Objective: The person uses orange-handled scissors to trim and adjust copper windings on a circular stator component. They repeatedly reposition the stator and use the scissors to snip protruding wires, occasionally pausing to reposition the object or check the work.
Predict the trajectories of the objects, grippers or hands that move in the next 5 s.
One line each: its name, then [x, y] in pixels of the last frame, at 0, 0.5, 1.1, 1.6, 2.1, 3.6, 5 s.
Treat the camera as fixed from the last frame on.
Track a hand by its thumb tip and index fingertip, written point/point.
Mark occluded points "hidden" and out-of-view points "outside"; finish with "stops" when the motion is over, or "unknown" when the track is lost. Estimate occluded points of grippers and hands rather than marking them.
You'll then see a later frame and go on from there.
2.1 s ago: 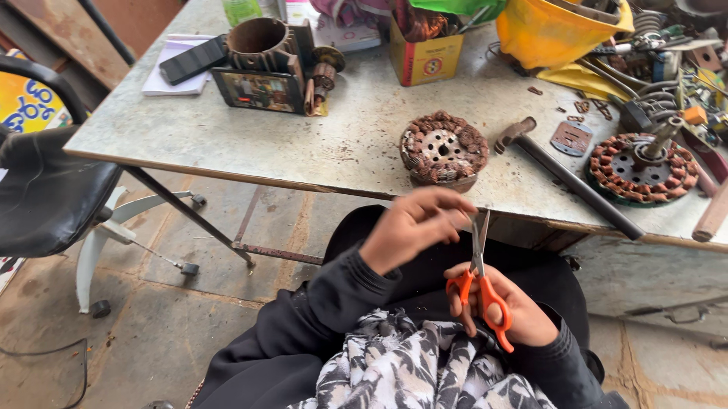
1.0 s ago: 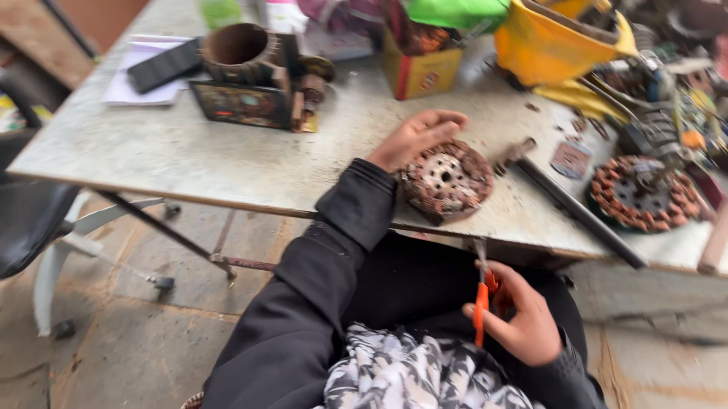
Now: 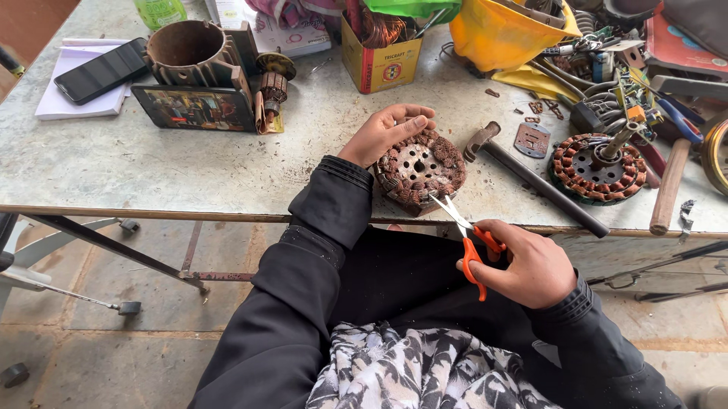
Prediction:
orange-handled scissors: [469, 237] [474, 231] [487, 230] [477, 229] [469, 233] [473, 247] [463, 237]
left hand: [421, 120]/[430, 114] [422, 118]/[431, 115] [430, 123]/[435, 123] [429, 127]/[437, 128] [426, 124]/[436, 127] stops
right hand: [466, 265]/[479, 224] [467, 250]/[475, 231] [478, 235]/[476, 231] [510, 227]/[463, 242] [497, 242]/[450, 246] [471, 277]/[486, 239] [456, 262]/[487, 221]

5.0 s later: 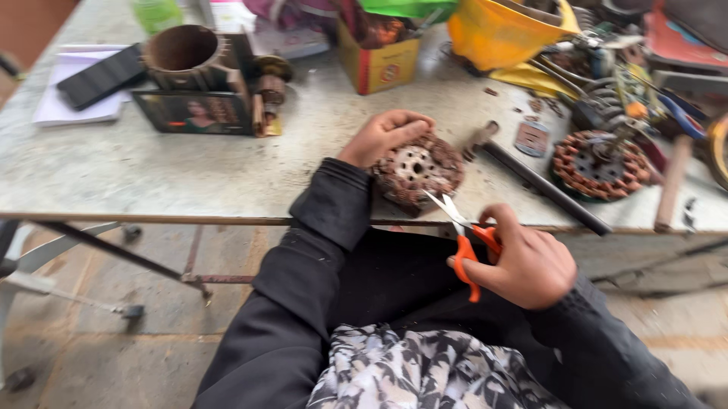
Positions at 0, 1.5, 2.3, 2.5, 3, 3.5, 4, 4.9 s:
orange-handled scissors: [464, 236] [463, 234] [456, 233] [458, 231] [462, 230] [472, 234] [480, 232] [473, 238]
left hand: [421, 128]/[430, 125] [424, 121]/[434, 118] [419, 111]/[421, 91] [437, 203]/[443, 173] [469, 289]/[485, 284] [483, 288]/[488, 279] [438, 110]/[427, 90] [444, 128]/[448, 141]
right hand: [458, 262]/[489, 219] [454, 260]/[470, 256] [444, 255]/[479, 254] [450, 251]/[476, 247] [469, 245]/[471, 241] [475, 267]/[474, 225] [464, 233]/[475, 215] [456, 236]/[458, 216]

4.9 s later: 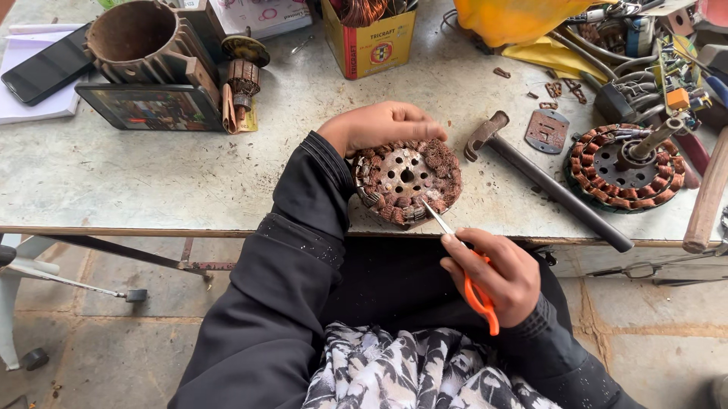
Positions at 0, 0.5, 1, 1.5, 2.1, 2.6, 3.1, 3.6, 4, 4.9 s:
orange-handled scissors: [464, 264] [491, 252] [478, 243] [486, 243] [490, 241] [480, 247] [475, 240] stops
round stator with frayed copper windings: [407, 177] [409, 174] [416, 163] stops
left hand: [437, 127]/[445, 138] [427, 145]/[439, 132] [432, 133]/[445, 123] [434, 136]/[446, 124] [438, 143]/[448, 133] [436, 143]/[446, 132] [410, 66]/[437, 63] [238, 85]/[154, 78] [252, 88]/[176, 72] [316, 140]/[264, 109]
right hand: [446, 259]/[447, 240] [463, 237]/[465, 219] [460, 220]/[466, 209] [473, 228]/[471, 217] [477, 233]/[473, 221] [478, 246]/[468, 223] [457, 262]/[469, 212] [497, 270]/[487, 217] [502, 269]/[487, 222] [483, 275]/[486, 229]

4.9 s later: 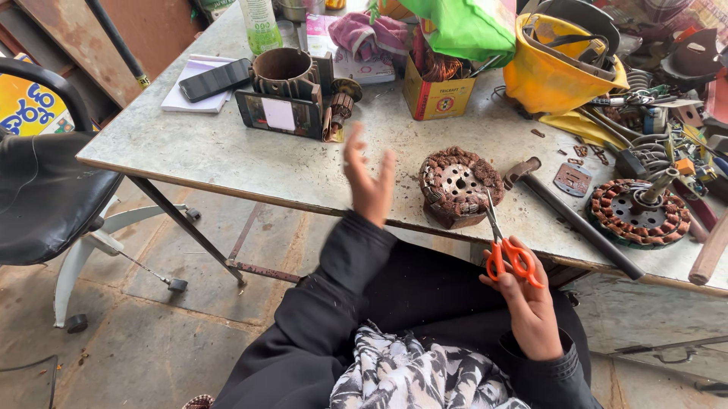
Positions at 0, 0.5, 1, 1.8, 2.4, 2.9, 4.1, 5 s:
orange-handled scissors: [503, 243] [502, 245] [499, 245] [498, 243] [491, 247] [519, 238] [538, 243] [524, 252]
left hand: [388, 151]/[356, 125] [461, 220]/[431, 172] [348, 127]/[317, 119] [484, 235]/[465, 184] [479, 152]/[475, 136] [489, 163]/[494, 166] [496, 171]/[503, 166] [495, 168]/[501, 164]
right hand: [509, 274]/[514, 240] [503, 282]/[516, 244] [498, 285]/[514, 245] [488, 279]/[507, 241] [484, 260]/[490, 232] [529, 234]/[516, 216] [531, 239]/[523, 216] [539, 255]/[530, 224]

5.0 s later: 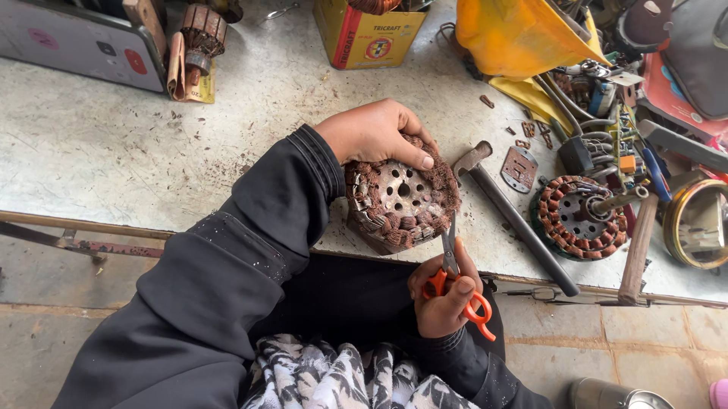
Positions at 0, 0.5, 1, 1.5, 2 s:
orange-handled scissors: [454, 278] [494, 271] [492, 275] [453, 287] [447, 285]
left hand: [430, 168]/[436, 156] [429, 168]/[437, 156] [431, 172]/[436, 155] [431, 174]/[439, 161] [427, 81]/[434, 88]
right hand: [473, 288]/[462, 238] [484, 266]/[467, 236] [487, 263]/[469, 234] [466, 294]/[462, 243] [420, 312]/[458, 243]

